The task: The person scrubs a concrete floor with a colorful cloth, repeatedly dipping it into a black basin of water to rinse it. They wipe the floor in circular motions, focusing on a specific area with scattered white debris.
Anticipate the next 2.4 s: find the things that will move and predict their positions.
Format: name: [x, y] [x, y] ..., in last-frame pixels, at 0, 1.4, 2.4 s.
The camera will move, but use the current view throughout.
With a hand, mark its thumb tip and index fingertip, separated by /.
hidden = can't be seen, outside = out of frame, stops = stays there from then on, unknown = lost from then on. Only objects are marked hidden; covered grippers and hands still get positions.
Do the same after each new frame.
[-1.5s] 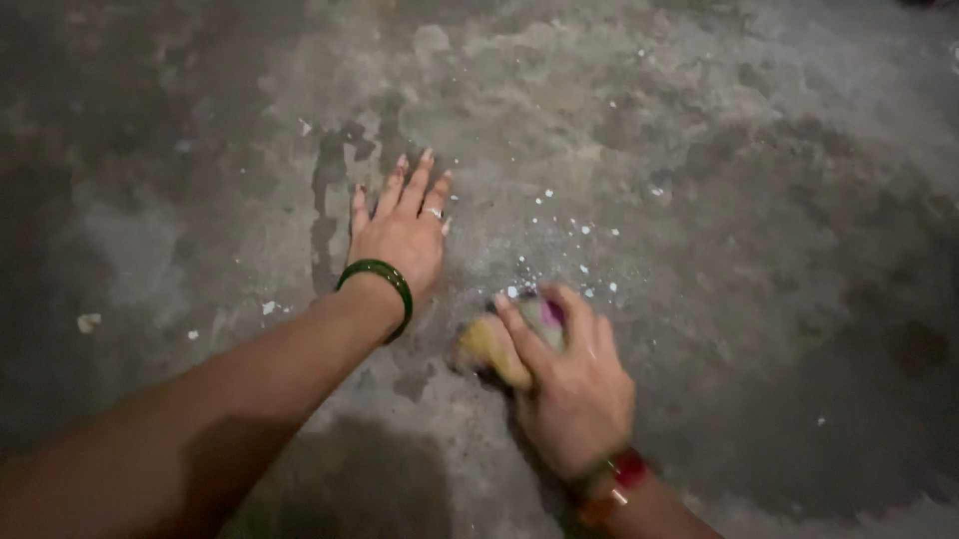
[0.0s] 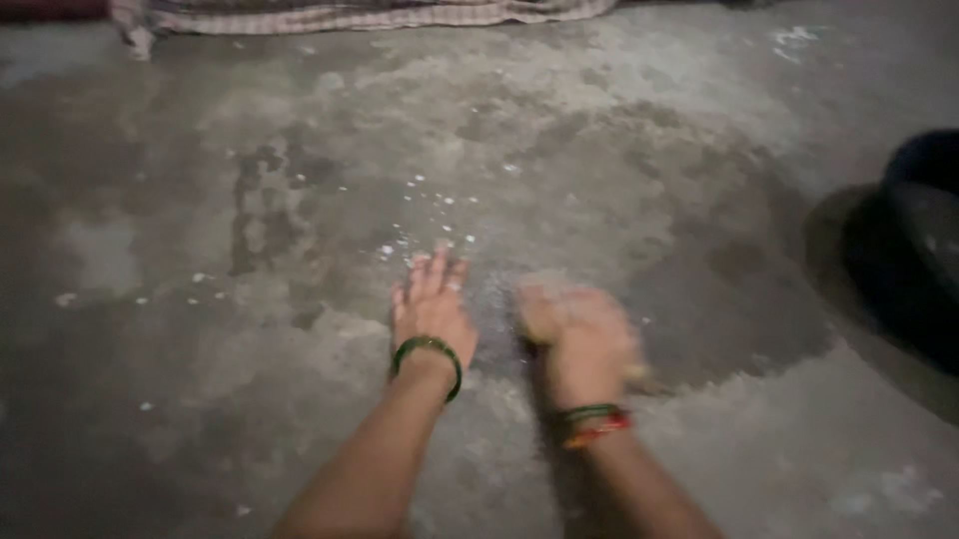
colorful cloth: [572, 326] [710, 358] [570, 343]
left hand: [463, 313]/[460, 259] [471, 308]/[470, 260] [499, 306]/[500, 264]
right hand: [558, 319]/[554, 296] [679, 381]/[687, 329] [611, 377]/[575, 353]

